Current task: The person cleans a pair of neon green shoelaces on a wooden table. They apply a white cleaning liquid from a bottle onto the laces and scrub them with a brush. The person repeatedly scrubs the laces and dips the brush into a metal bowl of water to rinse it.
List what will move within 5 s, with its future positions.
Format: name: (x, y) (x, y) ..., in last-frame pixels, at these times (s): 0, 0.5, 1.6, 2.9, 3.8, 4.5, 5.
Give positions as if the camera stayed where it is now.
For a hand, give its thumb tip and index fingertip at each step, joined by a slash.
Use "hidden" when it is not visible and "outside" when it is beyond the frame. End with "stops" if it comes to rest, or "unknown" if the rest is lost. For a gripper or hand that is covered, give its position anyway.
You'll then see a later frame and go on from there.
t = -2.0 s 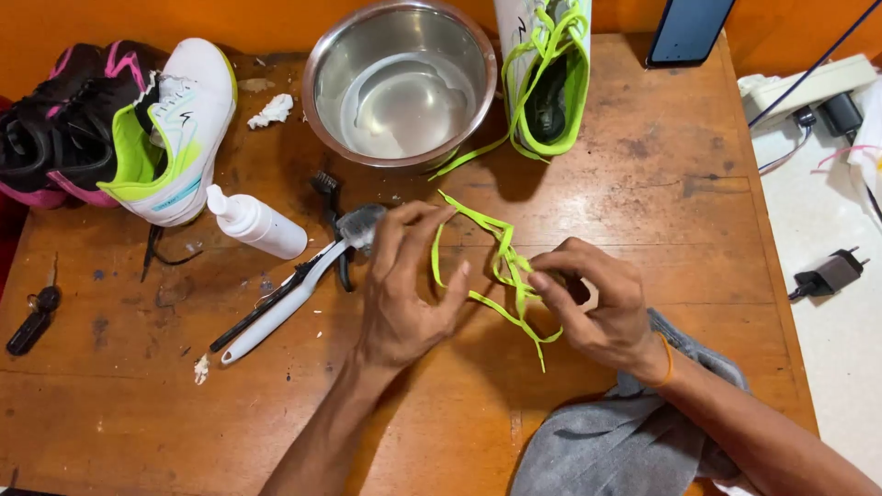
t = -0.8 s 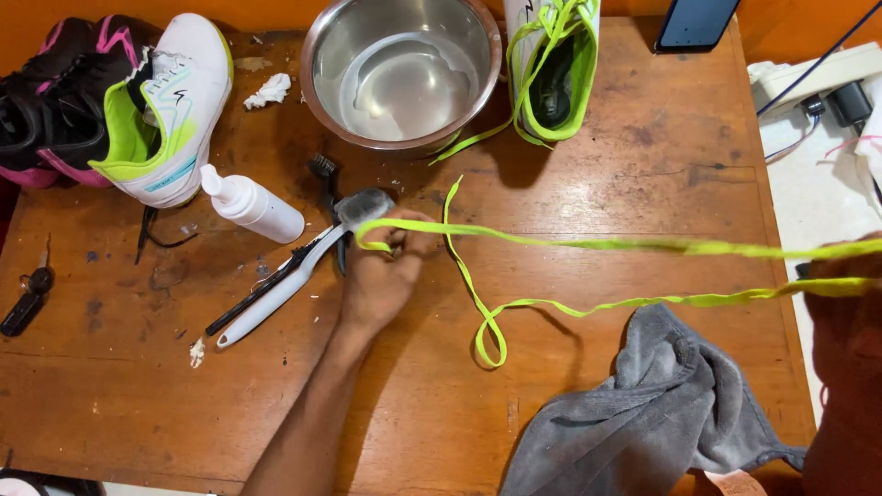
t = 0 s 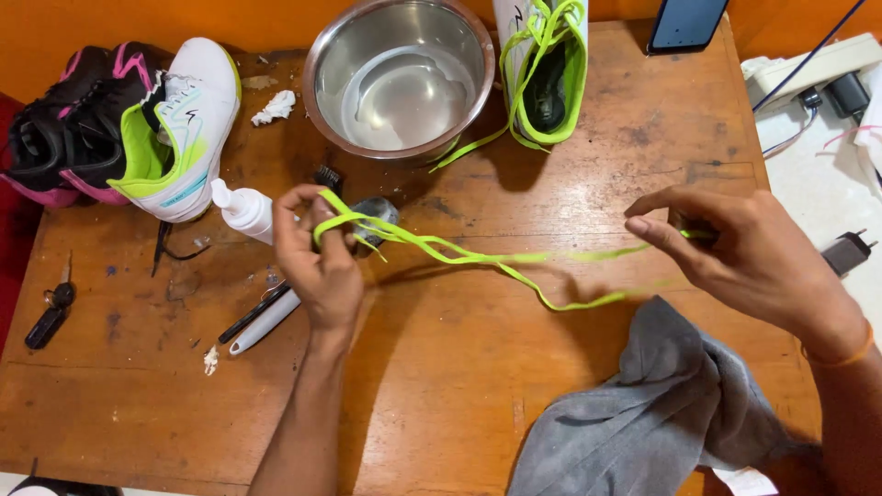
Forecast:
neon green shoelace: (489, 259) (484, 239) (529, 193) (467, 250) (455, 247) (459, 240) (483, 265)
left hand: (332, 210)/(331, 197) (303, 210)/(297, 196) (492, 284)/(473, 221) (436, 259)/(475, 268) (476, 276)/(448, 189) (472, 261)/(486, 247) (472, 281)/(485, 290)
right hand: (637, 233)/(634, 235) (649, 214)/(655, 205) (605, 136)/(584, 167) (522, 198)/(521, 126) (456, 241)/(434, 228) (451, 219)/(425, 235) (531, 269)/(492, 227)

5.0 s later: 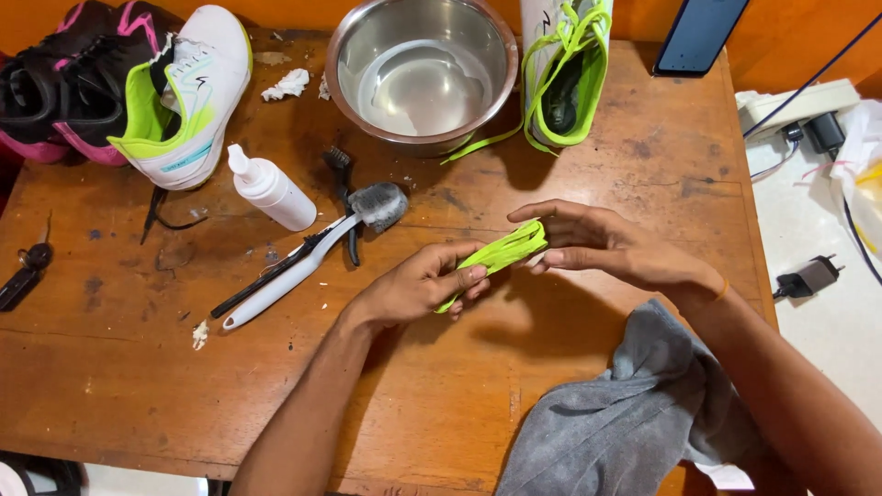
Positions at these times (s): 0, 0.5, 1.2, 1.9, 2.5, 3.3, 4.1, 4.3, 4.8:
neon green shoelace: (499, 252) (495, 267) (500, 269) (488, 266) (490, 267) (482, 266) (489, 267) (499, 270) (494, 264)
white pump bottle: (274, 192) (274, 192) (274, 192) (274, 192) (372, 242) (482, 304) (449, 280) (467, 292) (500, 309)
left hand: (487, 267)/(499, 277) (469, 277)/(488, 272) (453, 267)/(481, 250) (254, 171)/(159, 140) (405, 262)/(374, 203) (499, 313)/(510, 262) (467, 293)/(468, 249) (488, 302)/(490, 246) (515, 325)/(525, 271)
right hand: (546, 258)/(509, 216) (525, 286)/(516, 261) (532, 292)/(525, 282) (524, 306)/(520, 281) (530, 300)/(525, 295) (541, 311)/(523, 300) (535, 304)/(527, 298) (537, 302)/(534, 289) (533, 301)/(541, 295)

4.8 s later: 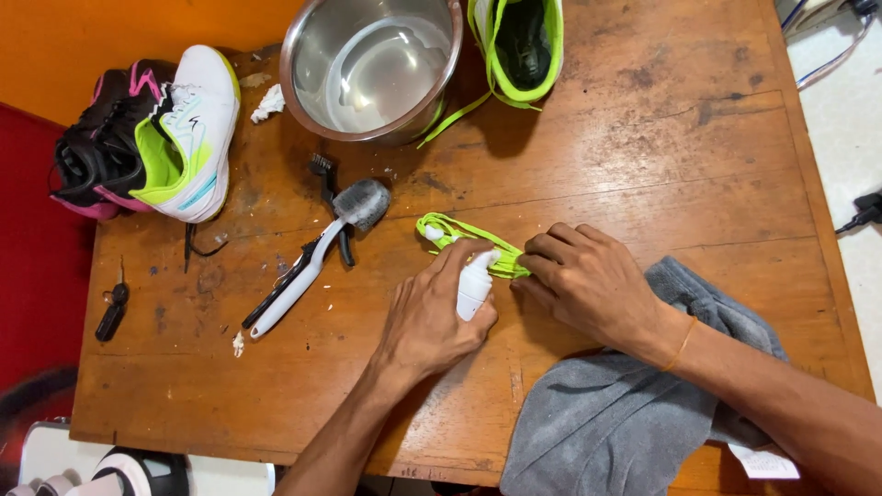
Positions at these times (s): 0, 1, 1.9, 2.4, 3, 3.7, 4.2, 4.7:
neon green shoelace: (471, 240) (464, 244) (464, 245) (458, 242) (480, 247) (485, 238) (467, 219) (478, 235)
white pump bottle: (473, 288) (221, 208) (229, 210) stops
white-handled gray scrub brush: (316, 260) (316, 260) (249, 255) (396, 315) (374, 300) (395, 281) (421, 291) (374, 256)
left hand: (486, 303)/(493, 246) (249, 192)/(192, 182) (309, 218)/(313, 211) (450, 285)/(456, 220) (435, 285)/(462, 220) (444, 262)/(472, 211) (463, 275)/(496, 222) (417, 261)/(439, 182)
right hand: (518, 273)/(526, 265) (512, 279)/(512, 266) (517, 275)/(518, 272) (522, 273)/(521, 274) (549, 289)/(532, 283) (536, 271)/(538, 285) (541, 273)/(539, 284) (540, 277)/(542, 286)

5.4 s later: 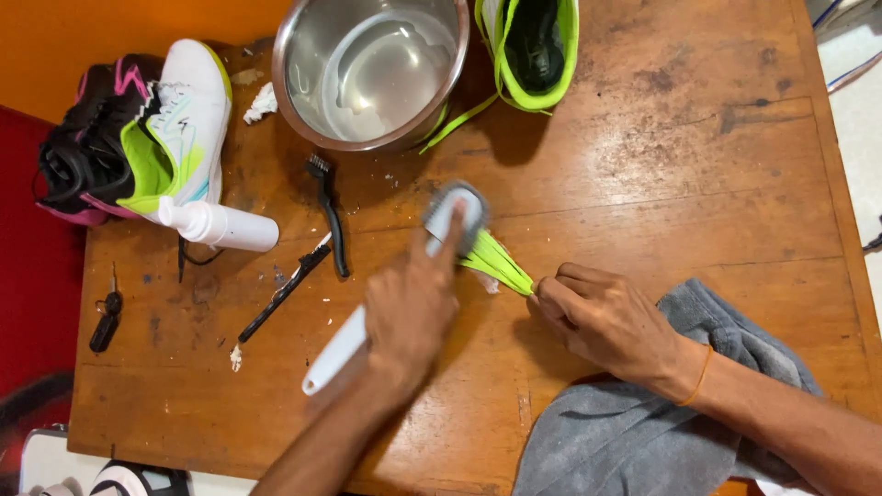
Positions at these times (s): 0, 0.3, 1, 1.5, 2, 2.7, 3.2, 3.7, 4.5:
neon green shoelace: (491, 258) (494, 259) (483, 251) (468, 241) (480, 253) (467, 243) (469, 237) (494, 254) (490, 250)
white-handled gray scrub brush: (393, 289) (408, 300) (409, 297) (427, 323) (373, 285) (433, 318) (426, 316) (386, 287) (384, 277)
left hand: (442, 297)/(473, 217) (451, 302)/(485, 234) (444, 285)/(477, 231) (461, 295)/(493, 241) (427, 281)/(455, 212) (452, 309)/(494, 242) (459, 300)/(496, 243) (439, 287)/(474, 225) (436, 271)/(463, 198)
right hand: (550, 297)/(564, 317) (550, 298)/(560, 320) (547, 295)/(557, 318) (552, 293)/(546, 304) (554, 299)/(548, 310) (558, 307)/(543, 305) (554, 299)/(554, 312) stops

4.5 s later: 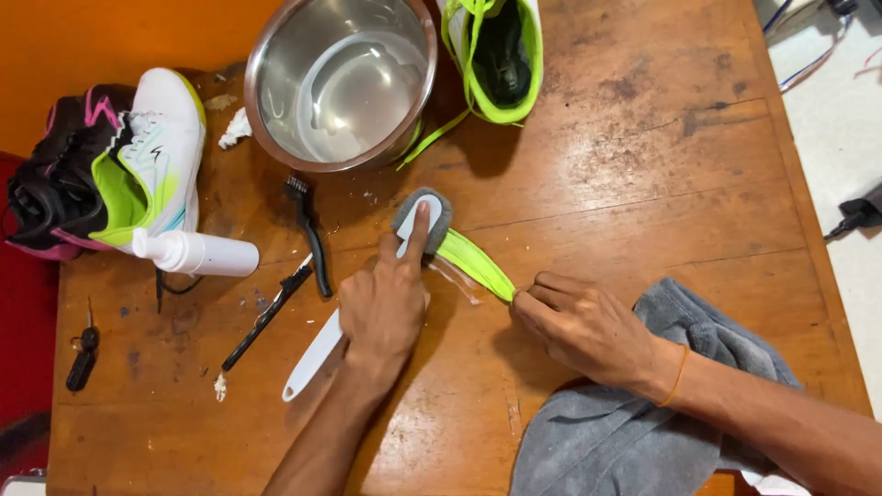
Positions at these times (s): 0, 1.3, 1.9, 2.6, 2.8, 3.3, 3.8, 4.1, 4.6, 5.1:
neon green shoelace: (469, 260) (451, 243) (446, 242) (451, 238) (445, 242) (463, 253) (474, 253) (475, 258) (452, 242) (470, 256)
white-handled gray scrub brush: (365, 292) (408, 321) (412, 317) (396, 300) (395, 307) (353, 282) (378, 285) (385, 289) (415, 321) (369, 289)
left hand: (418, 283)/(440, 210) (450, 304)/(483, 241) (449, 300)/(485, 240) (440, 292)/(473, 233) (434, 300)/(471, 236) (421, 277)/(443, 210) (427, 275)/(453, 211) (436, 286)/(458, 216) (459, 299)/(484, 236) (439, 286)/(456, 222)

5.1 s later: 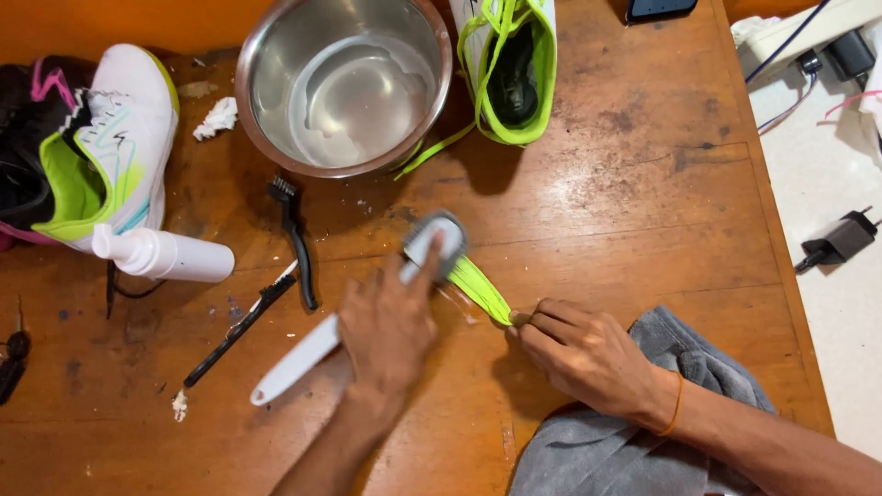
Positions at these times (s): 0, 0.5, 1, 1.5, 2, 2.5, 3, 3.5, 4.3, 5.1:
neon green shoelace: (473, 282) (472, 278) (454, 265) (461, 274) (449, 265) (461, 278) (445, 262) (468, 281) (444, 257) (459, 273)
white-handled gray scrub brush: (358, 310) (360, 311) (411, 342) (317, 307) (400, 342) (342, 291) (388, 325) (350, 303) (398, 330) (332, 294)
left hand: (431, 309)/(455, 245) (418, 304)/(445, 239) (452, 324)/(484, 266) (385, 285)/(404, 228) (445, 312)/(474, 265) (406, 280)/(429, 219) (429, 300)/(461, 250) (412, 286)/(436, 234) (438, 308)/(472, 255) (395, 281)/(414, 219)
right hand: (513, 337)/(535, 347) (513, 334)/(531, 342) (518, 334)/(536, 346) (514, 334)/(534, 343) (520, 335)/(532, 344) (528, 335)/(522, 338) (539, 337)/(522, 336) (534, 336)/(523, 336) (539, 336)/(521, 336) (531, 332)/(527, 340)

